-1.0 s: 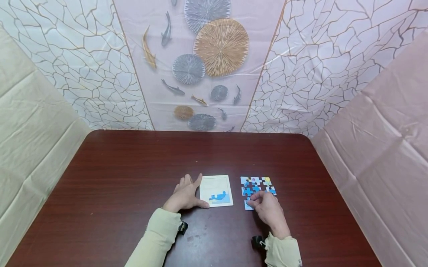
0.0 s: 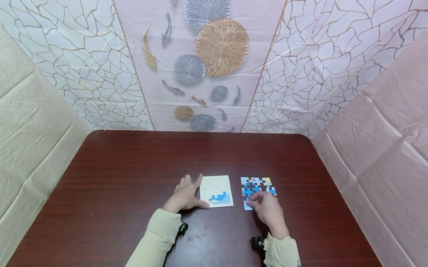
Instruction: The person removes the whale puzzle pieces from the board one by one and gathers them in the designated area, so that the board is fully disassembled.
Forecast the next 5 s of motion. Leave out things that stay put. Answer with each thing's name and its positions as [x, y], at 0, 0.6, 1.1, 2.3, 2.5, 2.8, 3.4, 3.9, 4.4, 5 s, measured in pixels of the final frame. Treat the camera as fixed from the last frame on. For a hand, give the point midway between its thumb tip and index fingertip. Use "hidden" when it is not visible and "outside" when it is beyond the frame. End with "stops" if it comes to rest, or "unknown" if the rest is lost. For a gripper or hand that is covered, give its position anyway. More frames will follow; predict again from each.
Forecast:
right hand: [252, 201] [252, 202] [251, 202] [253, 202] [252, 202] [252, 202] [251, 195] [222, 194] [215, 198] [215, 199]

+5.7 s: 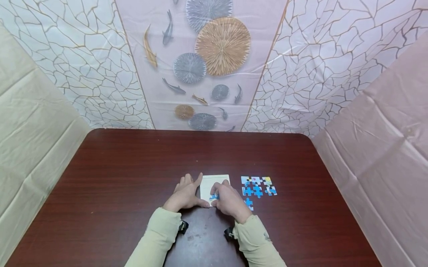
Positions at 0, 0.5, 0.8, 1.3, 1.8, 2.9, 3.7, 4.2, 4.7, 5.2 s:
blue and white edge puzzle piece: [215, 198] [215, 198] [215, 197] [215, 197] [215, 197] [216, 198] [221, 193] [230, 192] [251, 194] [265, 203]
right hand: [216, 199] [216, 198] [216, 198] [216, 198] [216, 197] [217, 199] [222, 193] [232, 192] [254, 193] [268, 200]

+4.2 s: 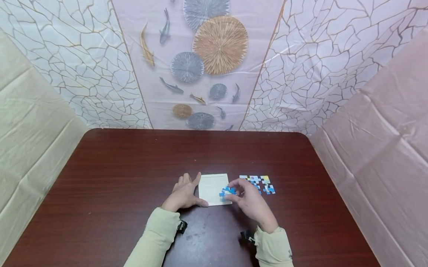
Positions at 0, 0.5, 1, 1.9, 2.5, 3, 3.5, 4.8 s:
blue and white edge puzzle piece: [229, 191] [250, 193] [263, 202] [260, 204] stops
right hand: [231, 192] [253, 192] [266, 199] [264, 201] stops

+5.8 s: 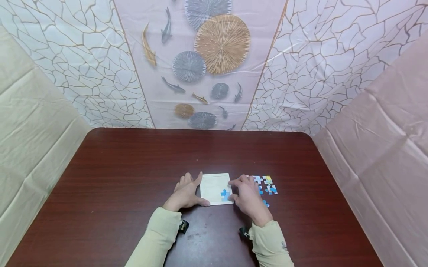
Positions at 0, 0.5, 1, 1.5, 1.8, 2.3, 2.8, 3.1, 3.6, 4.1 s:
blue corner puzzle piece: [225, 195] [225, 195] [225, 195] [225, 195] [225, 195] [225, 195] [225, 195] [226, 195] [245, 190] [276, 196]
right hand: [233, 190] [230, 192] [230, 190] [230, 194] [229, 193] [229, 193] [230, 193] [230, 193] [250, 186] [280, 191]

